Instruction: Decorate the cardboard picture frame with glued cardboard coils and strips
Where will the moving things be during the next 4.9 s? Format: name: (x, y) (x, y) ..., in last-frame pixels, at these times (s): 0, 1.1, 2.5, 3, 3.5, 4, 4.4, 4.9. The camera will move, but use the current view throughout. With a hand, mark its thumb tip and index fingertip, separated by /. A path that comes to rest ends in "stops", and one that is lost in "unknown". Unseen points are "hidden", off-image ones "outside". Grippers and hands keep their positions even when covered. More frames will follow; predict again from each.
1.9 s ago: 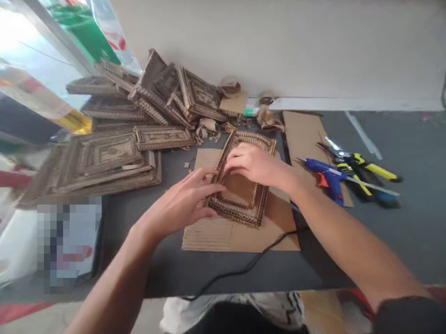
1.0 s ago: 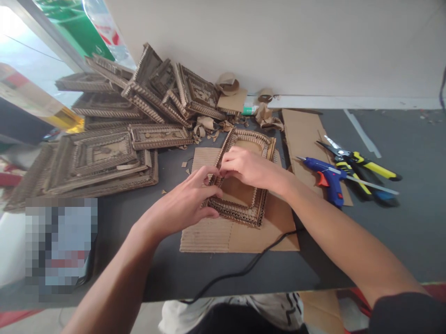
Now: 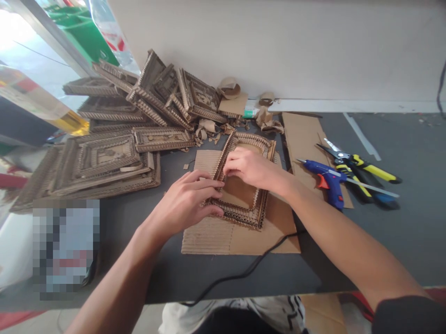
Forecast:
cardboard picture frame with plain center: (242, 181) (239, 179) (237, 174) (238, 172) (234, 173) (250, 177) stops
blue hot glue gun: (328, 175) (328, 175) (328, 175) (325, 175) (332, 173) (286, 168) (252, 164) (246, 168)
left hand: (223, 210)/(221, 199) (221, 209)/(216, 203) (256, 229)/(257, 201) (252, 222)/(250, 210) (227, 211)/(228, 196) (210, 196)/(223, 184) (211, 198)/(227, 186) (209, 198)/(227, 187)
right hand: (227, 171)/(227, 179) (224, 169)/(225, 171) (257, 171)/(254, 179) (316, 185)/(333, 191) (328, 190)/(329, 187) unknown

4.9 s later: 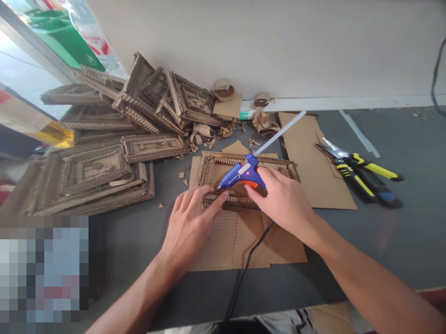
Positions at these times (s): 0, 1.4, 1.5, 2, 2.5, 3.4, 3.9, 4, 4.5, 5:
blue hot glue gun: (245, 173) (280, 160) (272, 164) (238, 166) (231, 165) (237, 149) (234, 154) (234, 155) (236, 154) (232, 164)
left hand: (208, 208)/(226, 195) (217, 208)/(227, 197) (217, 206)/(222, 195) (217, 203)/(211, 189) (218, 205)/(212, 189) (216, 204)/(211, 189) (216, 205)/(214, 193) stops
right hand: (250, 184)/(254, 179) (278, 177)/(294, 177) (273, 179)/(284, 174) (245, 178)/(251, 171) (242, 172)/(246, 169) (247, 159)/(249, 156) (239, 168)/(245, 156) (240, 168)/(245, 156) (253, 165)/(245, 156) (248, 168)/(245, 163)

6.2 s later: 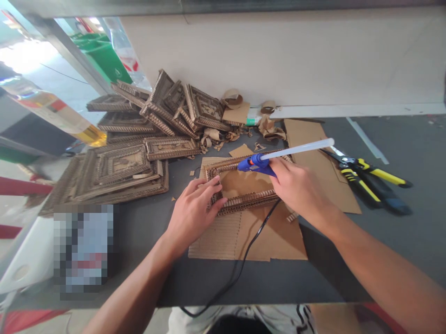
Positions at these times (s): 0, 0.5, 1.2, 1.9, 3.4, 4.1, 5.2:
cardboard picture frame with plain center: (251, 183) (251, 182) (251, 184) (247, 185) (245, 190) (236, 198) (234, 198)
blue hot glue gun: (258, 164) (264, 163) (275, 159) (275, 156) (298, 146) (292, 150) (270, 182)
left hand: (224, 199)/(222, 189) (223, 199)/(222, 188) (233, 164)/(233, 162) (244, 163)/(238, 165) (229, 171)/(225, 168) (252, 208)/(236, 210) (251, 230)/(243, 221)
right hand: (276, 171)/(263, 163) (283, 172)/(271, 160) (277, 172)/(282, 165) (274, 170)/(281, 164) (288, 162)/(304, 165) (282, 164)/(295, 165) (282, 191)/(289, 192)

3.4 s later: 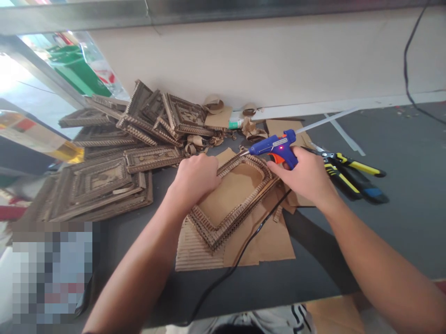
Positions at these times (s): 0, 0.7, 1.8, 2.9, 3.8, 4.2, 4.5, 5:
cardboard picture frame with plain center: (232, 195) (222, 205) stops
blue hot glue gun: (277, 148) (272, 151) (254, 185) (263, 168) (254, 162) stops
left hand: (214, 177)/(210, 175) (238, 214)/(223, 216) (238, 235)/(230, 228) (235, 221)/(233, 225) (236, 216)/(237, 224) (238, 216)/(240, 222) (238, 218)/(237, 224) (236, 221)/(233, 233)
right hand: (269, 163)/(284, 165) (264, 166)/(277, 166) (267, 193)/(272, 194) (268, 180)/(274, 176) (248, 178)/(256, 175) stops

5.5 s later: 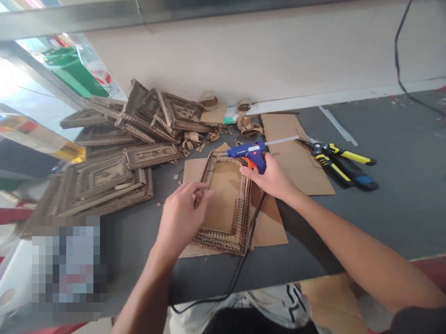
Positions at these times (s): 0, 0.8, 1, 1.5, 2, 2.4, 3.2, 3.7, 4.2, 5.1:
cardboard picture frame with plain center: (222, 199) (221, 192) (220, 191) (214, 182) (193, 170) (180, 170) (180, 223) (199, 229) (215, 211) (200, 174)
blue hot glue gun: (252, 152) (262, 152) (265, 151) (265, 153) (268, 149) (280, 159) (283, 162) (281, 164) stops
left hand: (211, 194)/(210, 192) (202, 183)/(196, 181) (209, 185)/(203, 177) (203, 181)/(199, 175) (185, 175)/(178, 171) (165, 173)/(169, 171) (154, 224)/(161, 215) (177, 232)/(179, 220) (194, 209)/(193, 198) (178, 175)/(181, 174)
right hand: (241, 170)/(255, 167) (249, 166)/(254, 165) (250, 167)/(254, 163) (251, 169)/(257, 166) (276, 171)/(271, 165) (287, 180)/(281, 172) (294, 180)/(292, 176) (286, 191)/(293, 185) (280, 181)/(280, 177) unknown

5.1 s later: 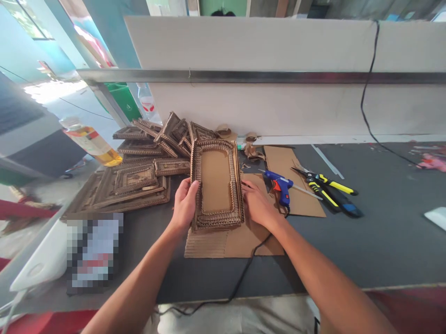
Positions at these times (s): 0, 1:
cardboard picture frame with plain center: (216, 183) (230, 205)
left hand: (201, 181)/(201, 182) (207, 195)/(205, 202)

